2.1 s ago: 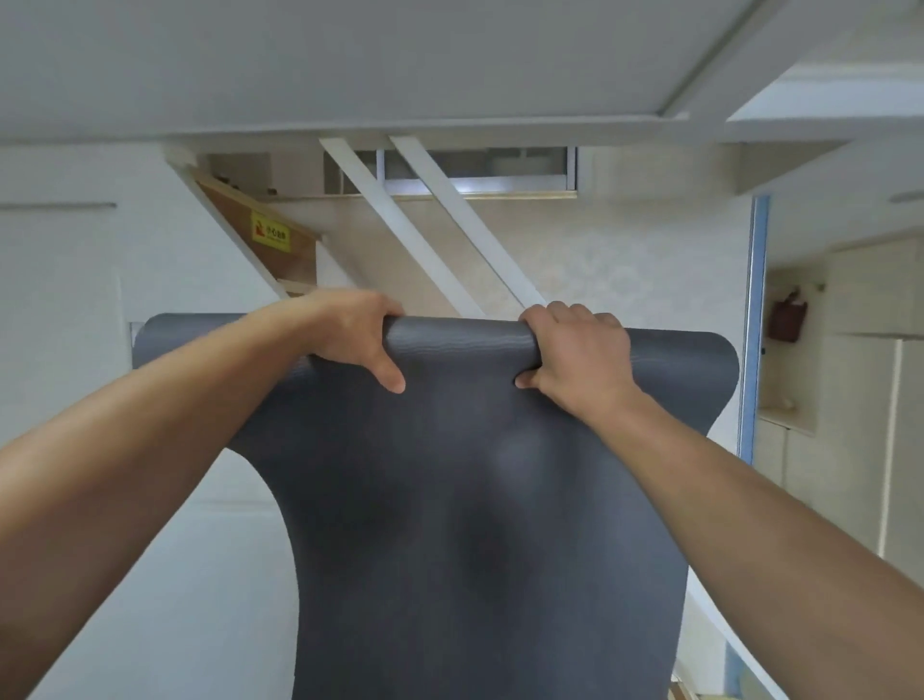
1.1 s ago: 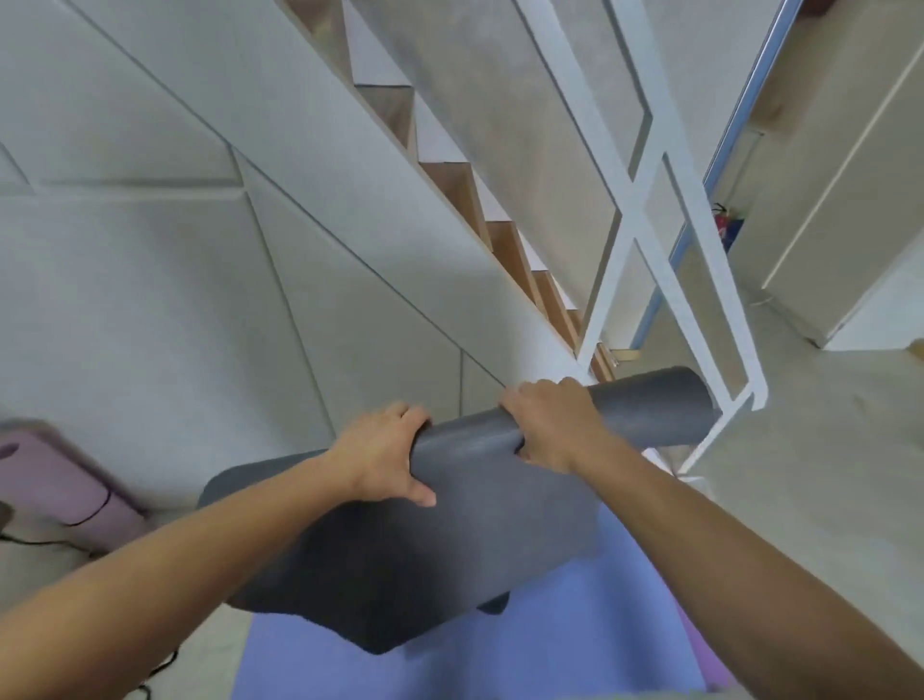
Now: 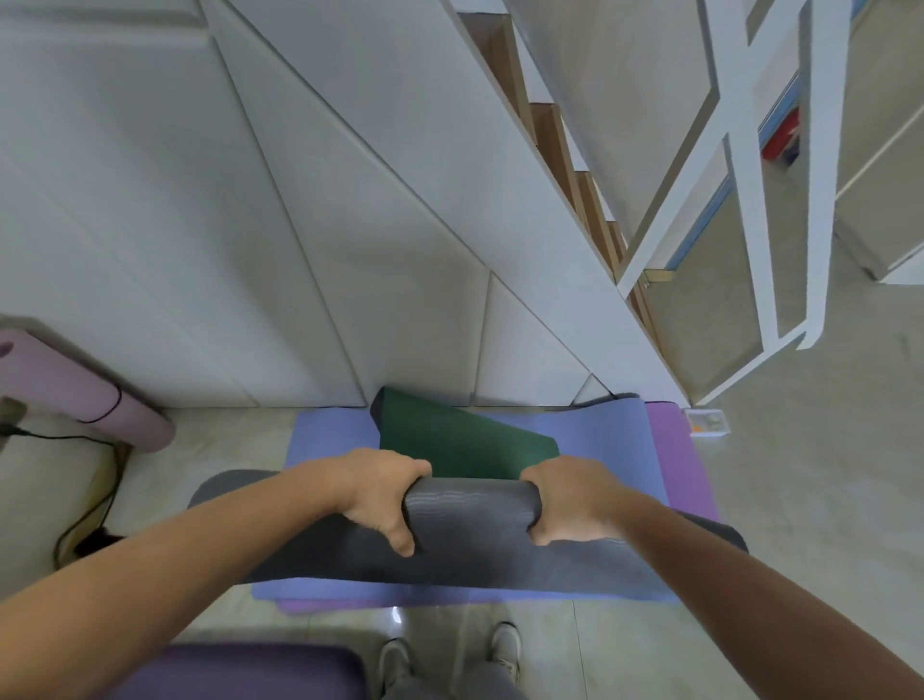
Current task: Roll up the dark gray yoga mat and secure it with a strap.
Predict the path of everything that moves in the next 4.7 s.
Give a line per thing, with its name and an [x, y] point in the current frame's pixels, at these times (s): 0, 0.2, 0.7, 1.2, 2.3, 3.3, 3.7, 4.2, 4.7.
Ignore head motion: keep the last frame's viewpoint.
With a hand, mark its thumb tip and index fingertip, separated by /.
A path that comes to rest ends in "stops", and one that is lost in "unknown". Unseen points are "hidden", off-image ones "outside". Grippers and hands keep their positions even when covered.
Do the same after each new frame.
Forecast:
dark gray yoga mat with green underside: [469, 527] [478, 536] [482, 515] [490, 520] [509, 479] [511, 474] [514, 469] [497, 448] [491, 439]
left hand: [412, 552]/[423, 494] [433, 558]/[456, 480] [436, 530]/[451, 487] [437, 536]/[454, 480] [457, 484]/[478, 456] [475, 480]/[493, 400] [472, 490]/[490, 410] [460, 458]/[469, 401] [457, 439]/[456, 375]
right hand: [535, 533]/[537, 507] [548, 550]/[548, 525] [537, 515]/[518, 441] [540, 518]/[530, 479] [535, 500]/[519, 406] [538, 477]/[519, 417] [527, 476]/[518, 409] [514, 462]/[492, 360] [513, 459]/[488, 346]

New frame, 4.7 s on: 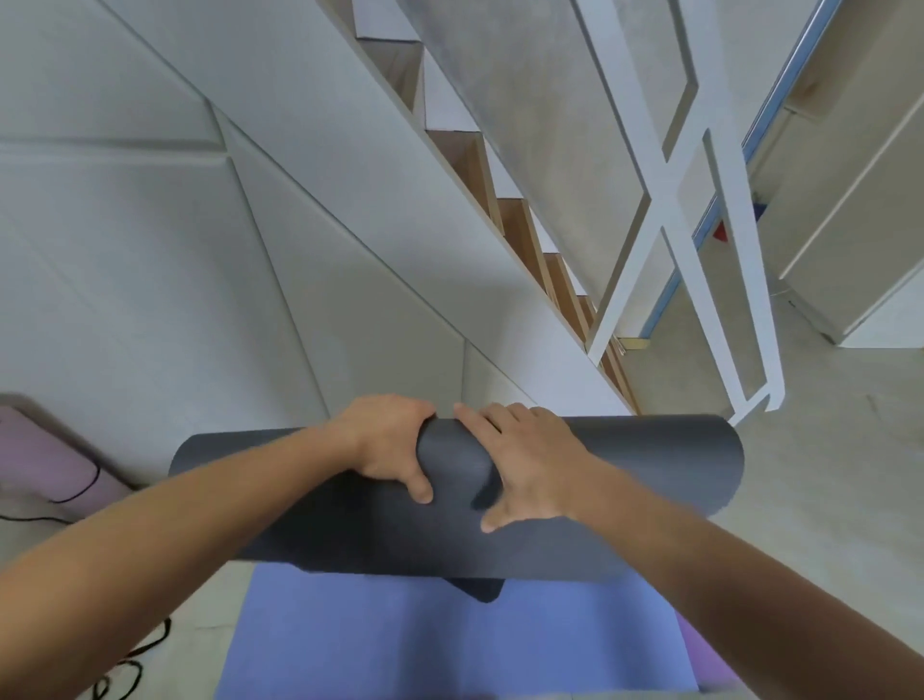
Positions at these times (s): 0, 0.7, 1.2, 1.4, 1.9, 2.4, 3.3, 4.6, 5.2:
left hand: [430, 499]/[430, 438] [439, 510]/[447, 446] [434, 507]/[439, 435] [432, 518]/[445, 433] [422, 509]/[435, 443] [413, 508]/[421, 450] [408, 515]/[454, 404] [411, 513]/[452, 396] [412, 505]/[442, 392]
right hand: [483, 518]/[459, 411] [488, 520]/[463, 418] [486, 530]/[461, 416] [482, 512]/[458, 434] [473, 515]/[448, 428] [479, 536]/[456, 420] [486, 503]/[464, 433] [481, 492]/[468, 432] [477, 487]/[455, 409]

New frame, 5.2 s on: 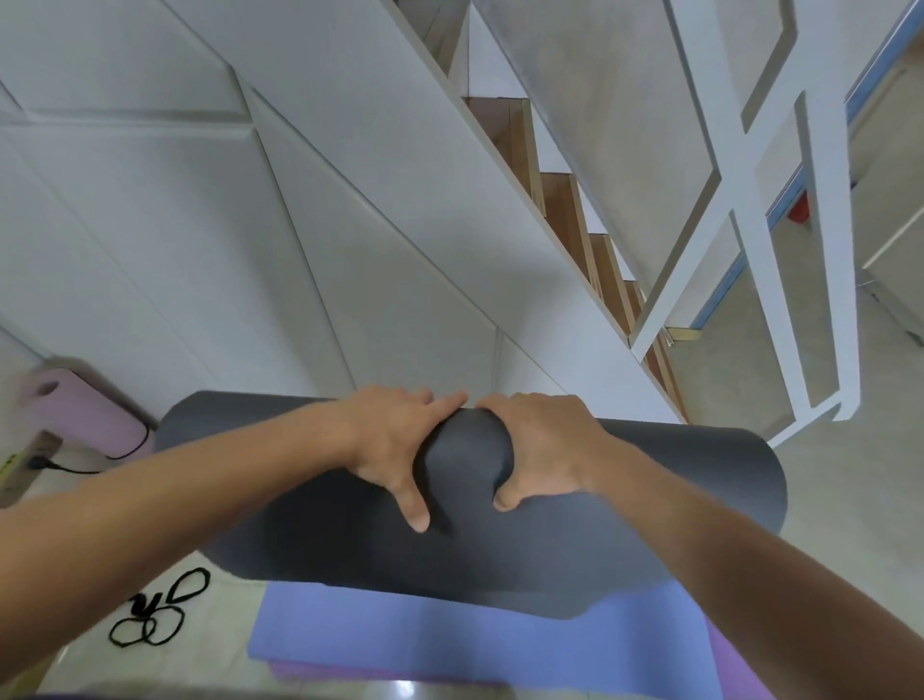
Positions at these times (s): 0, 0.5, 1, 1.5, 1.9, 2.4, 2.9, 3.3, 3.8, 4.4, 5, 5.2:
dark gray yoga mat with green underside: [469, 502] [460, 507] [458, 519] [450, 507] [439, 503] [448, 491] [455, 487] [457, 483] [450, 466] [460, 458] [461, 484] [456, 494]
left hand: [420, 520]/[462, 395] [418, 507]/[444, 443] [409, 511]/[458, 417] [425, 529]/[463, 426] [398, 490]/[449, 401] [394, 522]/[464, 395] [407, 491]/[449, 397] [413, 504]/[465, 387] [402, 472]/[408, 345] [409, 469]/[464, 381] [414, 503]/[467, 380] [404, 501]/[445, 398]
right hand: [492, 506]/[475, 415] [479, 525]/[460, 409] [477, 527]/[465, 432] [470, 532]/[466, 421] [448, 509]/[453, 416] [477, 511]/[472, 416] [479, 534]/[478, 396] [483, 508]/[474, 407] [471, 463]/[486, 399] [471, 470]/[479, 406] [480, 497]/[478, 407] [468, 497]/[462, 413]

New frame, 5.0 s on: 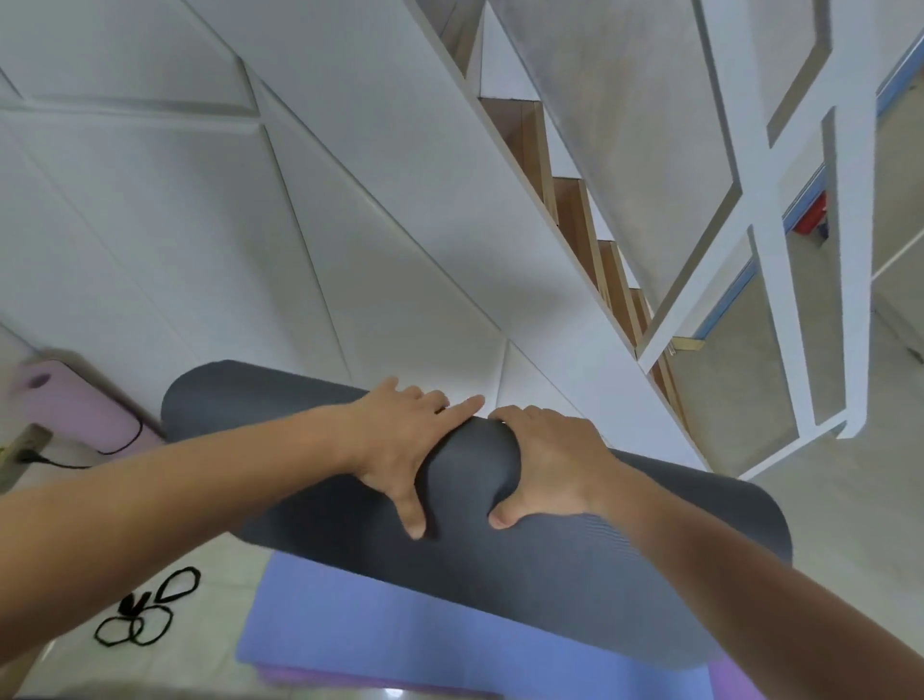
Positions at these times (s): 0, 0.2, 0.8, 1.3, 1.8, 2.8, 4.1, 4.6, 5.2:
dark gray yoga mat with green underside: [469, 505] [463, 516] [465, 508] [472, 445] [486, 402] [563, 313] [401, 508] [385, 528] [385, 524]
left hand: [420, 525]/[477, 395] [409, 522]/[454, 412] [427, 543]/[464, 404] [444, 459]/[434, 361] [478, 452]/[458, 376] [571, 460]/[501, 305] [377, 460]/[378, 448] [369, 519]/[358, 495] [377, 525]/[361, 504]
right hand: [489, 521]/[487, 424] [477, 521]/[471, 429] [493, 528]/[471, 415] [512, 470]/[568, 424] [521, 363]/[537, 356] [487, 366]/[609, 305] [403, 560]/[429, 505] [398, 574]/[417, 529] [386, 513]/[412, 501]

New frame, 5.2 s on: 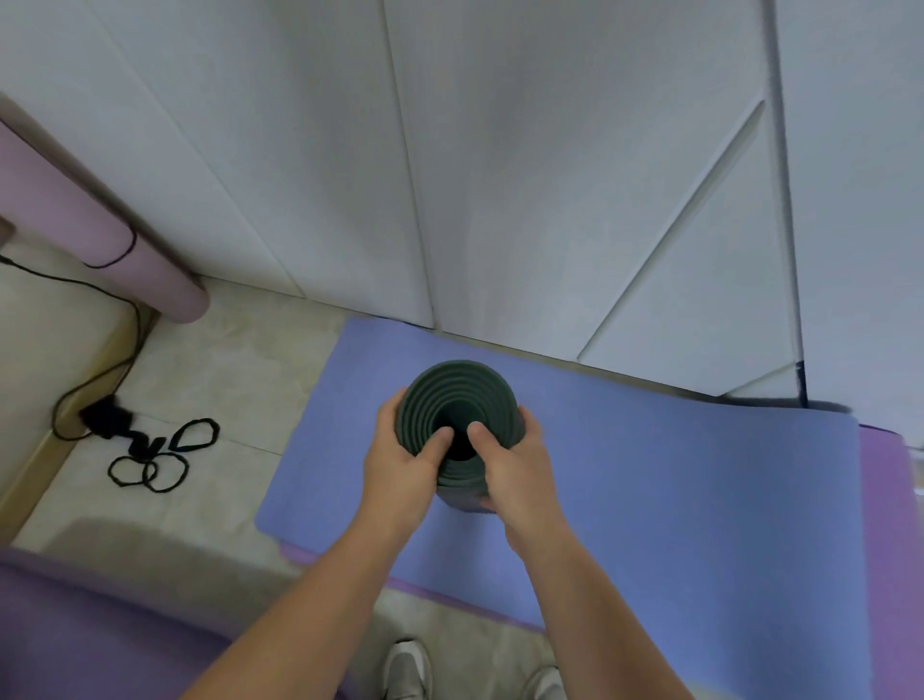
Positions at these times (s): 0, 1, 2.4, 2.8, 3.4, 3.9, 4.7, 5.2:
dark gray yoga mat with green underside: [459, 433] [451, 461] [474, 477] [417, 461] [350, 446] [364, 442] [307, 420] [273, 406]
left hand: [446, 433]/[419, 391] [434, 434]/[434, 372] [454, 433]/[475, 408] [327, 360]/[330, 443] [347, 364]/[355, 416] [296, 379]/[339, 421] unknown
right hand: [466, 417]/[507, 399] [466, 429]/[461, 416] [479, 423]/[474, 404] [465, 494]/[421, 422] [398, 458]/[353, 457] [451, 426]/[410, 371] unknown

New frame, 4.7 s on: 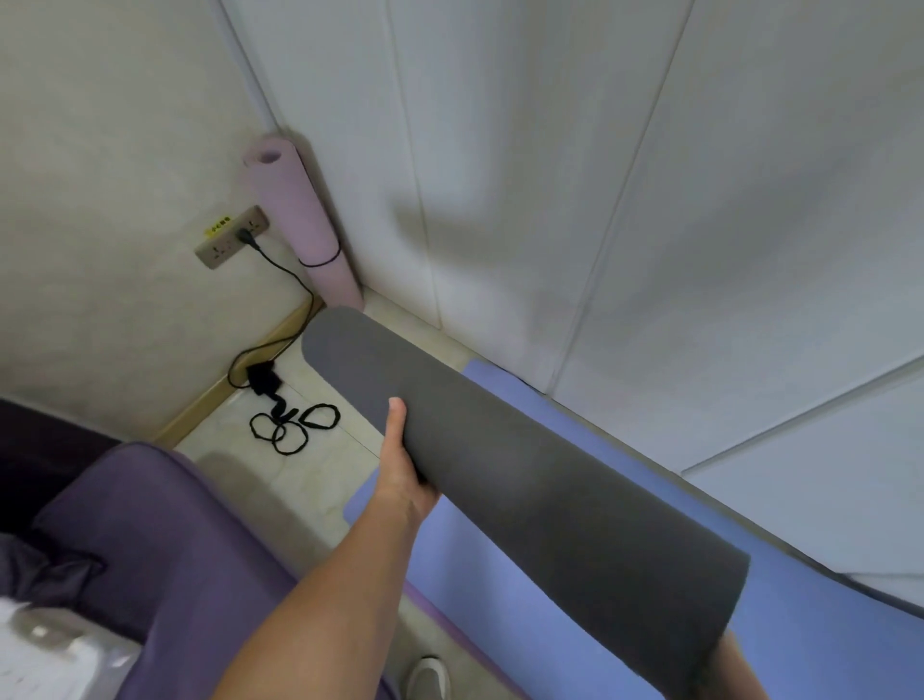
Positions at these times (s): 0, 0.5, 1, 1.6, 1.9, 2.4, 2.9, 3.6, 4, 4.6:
dark gray yoga mat with green underside: [482, 469] [458, 448] [491, 391] [491, 406] [532, 358] [484, 310] [485, 348] [478, 370] [494, 369] [426, 360]

